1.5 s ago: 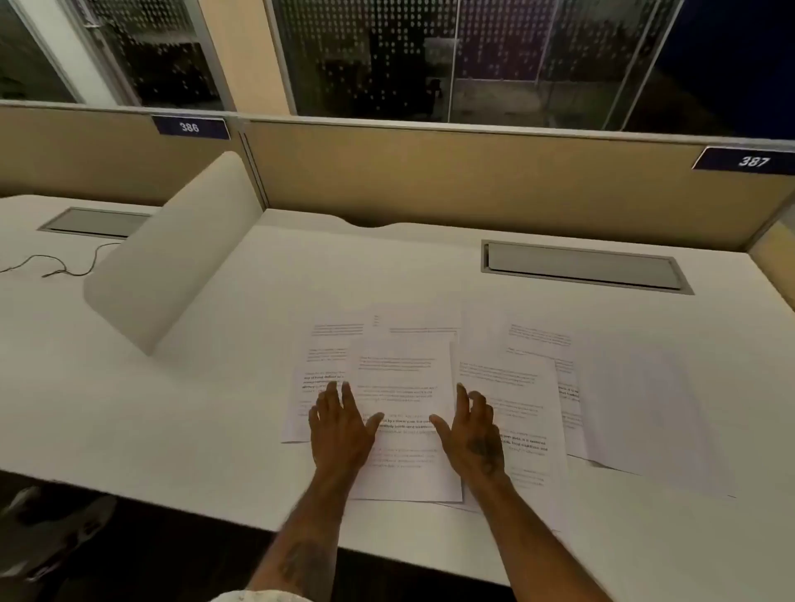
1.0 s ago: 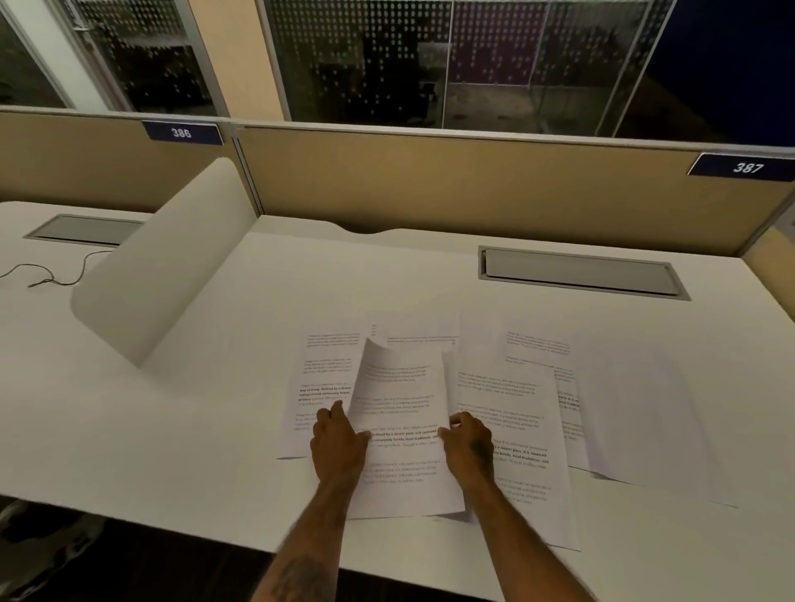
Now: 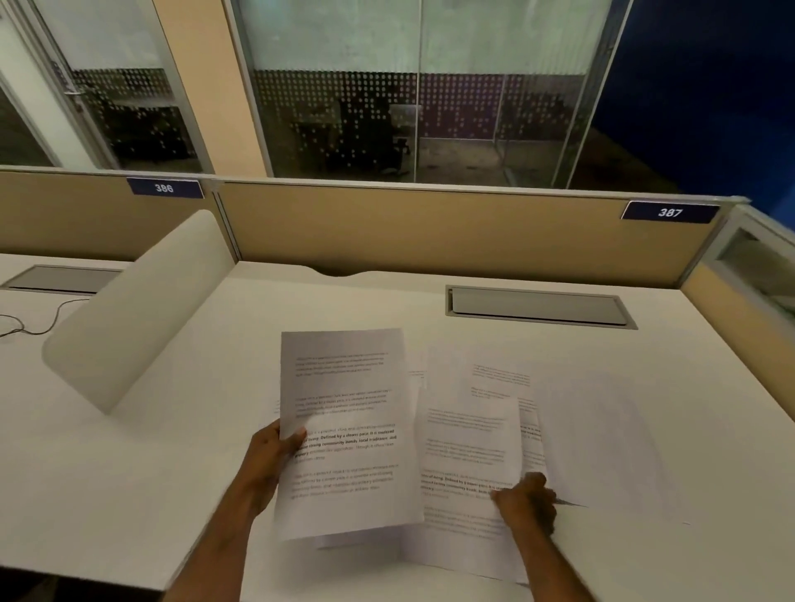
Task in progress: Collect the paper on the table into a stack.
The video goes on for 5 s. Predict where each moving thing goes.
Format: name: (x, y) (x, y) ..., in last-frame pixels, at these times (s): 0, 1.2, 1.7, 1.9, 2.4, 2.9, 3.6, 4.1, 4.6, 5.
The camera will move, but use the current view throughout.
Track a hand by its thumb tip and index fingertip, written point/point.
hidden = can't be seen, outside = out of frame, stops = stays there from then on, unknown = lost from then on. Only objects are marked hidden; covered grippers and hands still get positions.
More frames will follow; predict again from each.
printed paper sheet: (348, 432) (295, 442) (294, 440) (291, 439) (297, 407) (324, 367) (368, 368) (376, 381) (385, 379) (377, 373)
printed paper sheet: (470, 478) (379, 474) (374, 479) (371, 481) (403, 387) (413, 338) hidden hidden hidden hidden
paper sheet with blank back: (599, 438) (599, 438) (599, 438) (599, 438) (599, 438) (599, 438) (599, 438) (614, 431) (627, 422) (563, 441)
left hand: (306, 434)/(310, 421) (253, 450)/(255, 438) (251, 449)/(255, 436) (249, 448)/(252, 436) (256, 418)/(259, 403) (296, 368)/(299, 357) (329, 369)/(328, 359) (337, 384)/(336, 373) (345, 378)/(347, 369) (337, 376)/(340, 367)
right hand: (492, 497)/(526, 491) (408, 469)/(438, 464) (416, 475)/(443, 470) (411, 477)/(432, 476) (450, 383)/(448, 376) (454, 348)/(451, 344) (435, 359)/(441, 354) (606, 480)/(659, 496) (588, 458)/(579, 434) (581, 441)/(607, 444)

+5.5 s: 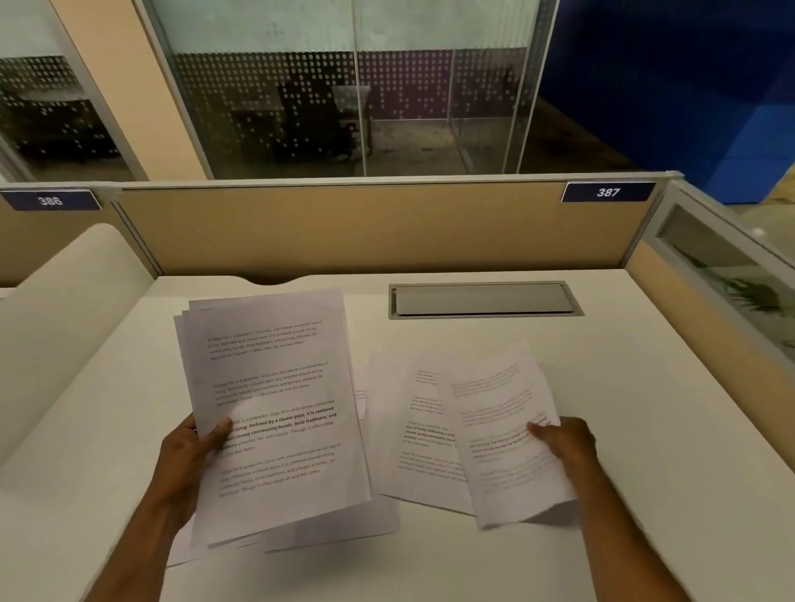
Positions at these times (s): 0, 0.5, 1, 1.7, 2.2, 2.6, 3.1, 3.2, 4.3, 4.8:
printed paper sheet: (275, 412) (263, 412) (266, 395) (286, 380) (251, 401) (224, 399) (193, 407) (183, 408) (157, 424) (135, 425)
paper sheet with blank back: (507, 437) (450, 437) (474, 358) hidden hidden hidden hidden hidden hidden hidden
printed paper sheet: (429, 432) (440, 440) (472, 360) hidden hidden hidden hidden hidden hidden hidden
paper sheet with blank back: (388, 416) (388, 416) (388, 416) (388, 416) (388, 416) (419, 415) (414, 448) (410, 466) (343, 433) (313, 459)
printed paper sheet: (342, 519) (342, 519) (342, 519) (342, 519) (342, 519) (342, 519) (342, 519) (342, 519) (280, 483) (264, 470)
left hand: (229, 422)/(233, 409) (214, 419)/(217, 407) (217, 404)/(220, 391) (214, 375)/(239, 388) (207, 409)/(209, 393) (170, 409)/(177, 393) (136, 422)/(143, 404) (127, 428)/(135, 409) (91, 446)/(99, 427) (71, 443)/(80, 425)
right hand: (524, 431)/(538, 436) (461, 453)/(502, 449) (492, 350)/(497, 345) (328, 365)/(352, 340) (428, 437)/(469, 440) (456, 435)/(472, 429) (398, 464)/(393, 449) (386, 486)/(389, 472) (377, 424)/(387, 416) (358, 456)/(385, 446)

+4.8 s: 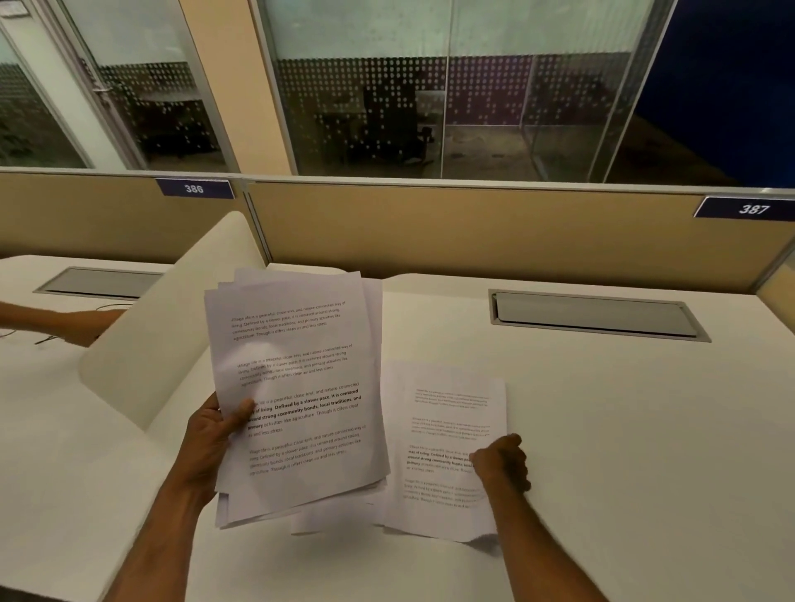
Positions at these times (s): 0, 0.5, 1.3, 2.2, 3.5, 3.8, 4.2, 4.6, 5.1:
printed paper sheet: (298, 396) (316, 382) (370, 363) (269, 408) (226, 392) (261, 371) (328, 345) (441, 354) (483, 398)
paper sheet with blank back: (450, 453) (491, 378) hidden hidden hidden hidden hidden hidden hidden
printed paper sheet: (416, 457) (434, 470) (434, 470) (433, 445) (350, 452) (396, 391) (369, 302) hidden hidden
printed paper sheet: (335, 516) (335, 516) (335, 516) (335, 516) (341, 455) (407, 394) (386, 296) hidden hidden
left hand: (251, 405)/(257, 390) (270, 390)/(276, 378) (324, 362)/(332, 360) (219, 447)/(214, 419) (174, 429)/(176, 404) (210, 401)/(213, 377) (306, 367)/(304, 345) (383, 365)/(395, 358) (445, 402)/(444, 385)
right hand: (477, 457)/(502, 451) (516, 384)/(528, 365) (411, 353)/(436, 325) (455, 450)/(489, 443) (394, 458)/(403, 451) (439, 383)/(444, 364) (482, 319)/(474, 288) (485, 363)/(499, 347) (521, 398)/(521, 380)

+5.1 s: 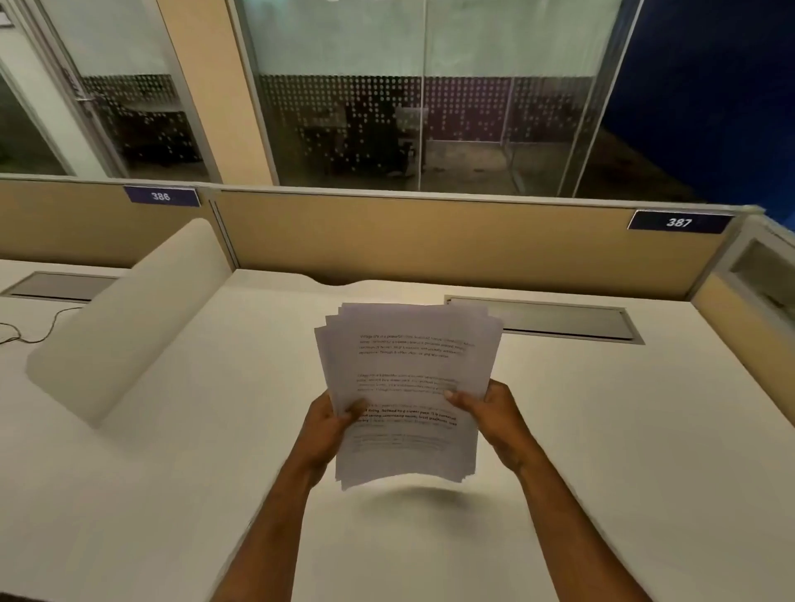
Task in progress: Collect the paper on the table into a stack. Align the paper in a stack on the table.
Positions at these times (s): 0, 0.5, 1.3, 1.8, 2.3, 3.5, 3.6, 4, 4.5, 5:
printed paper sheet: (407, 395) (423, 405) (419, 391) (437, 393) (439, 399) (456, 409) (458, 401) (457, 419) (463, 414) (459, 361)
left hand: (370, 398)/(372, 383) (372, 363)/(377, 361) (377, 355)/(381, 348) (386, 370)/(394, 370) (393, 391)/(401, 391) (395, 384)/(398, 387) (392, 389)/(395, 391) (398, 420)/(398, 421) (410, 377)/(407, 379) (433, 400)/(422, 402)
right hand: (443, 395)/(445, 379) (477, 361)/(466, 359) (453, 357)/(454, 349) (471, 370)/(467, 361) (466, 382)/(462, 381) (518, 407)/(510, 399) (520, 409)/(513, 392) (516, 418)/(509, 407) (528, 398)/(519, 402) (517, 381)/(515, 375)

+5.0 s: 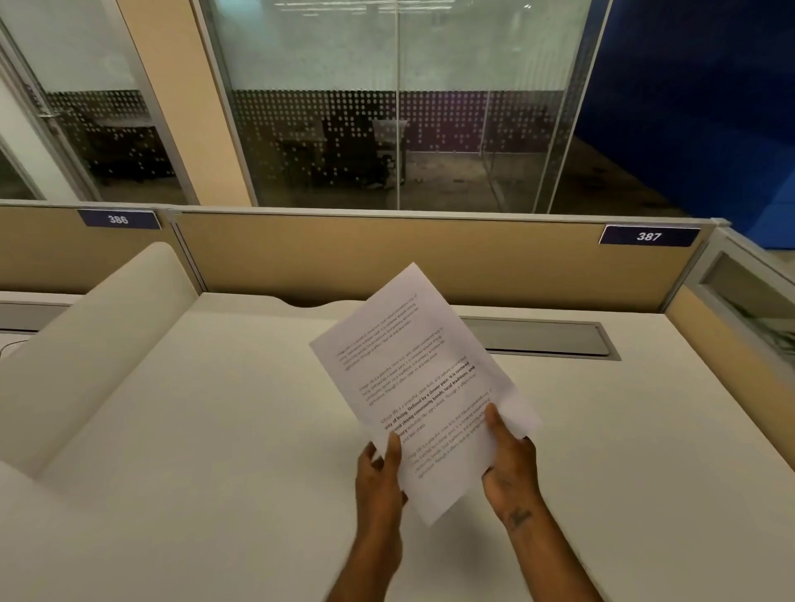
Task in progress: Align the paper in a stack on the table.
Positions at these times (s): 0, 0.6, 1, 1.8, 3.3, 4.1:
printed paper sheet: (422, 391) (413, 386) (401, 382) (366, 341) stops
left hand: (394, 437)/(385, 436) (373, 431)/(377, 426) (355, 413)/(356, 408) (314, 374)/(321, 366) (325, 371)/(323, 368) (317, 373)/(311, 366)
right hand: (483, 411)/(482, 403) (489, 433)/(481, 422) (469, 434)/(462, 427) (407, 380)/(402, 377) (413, 378)/(420, 372) (424, 372)/(434, 365)

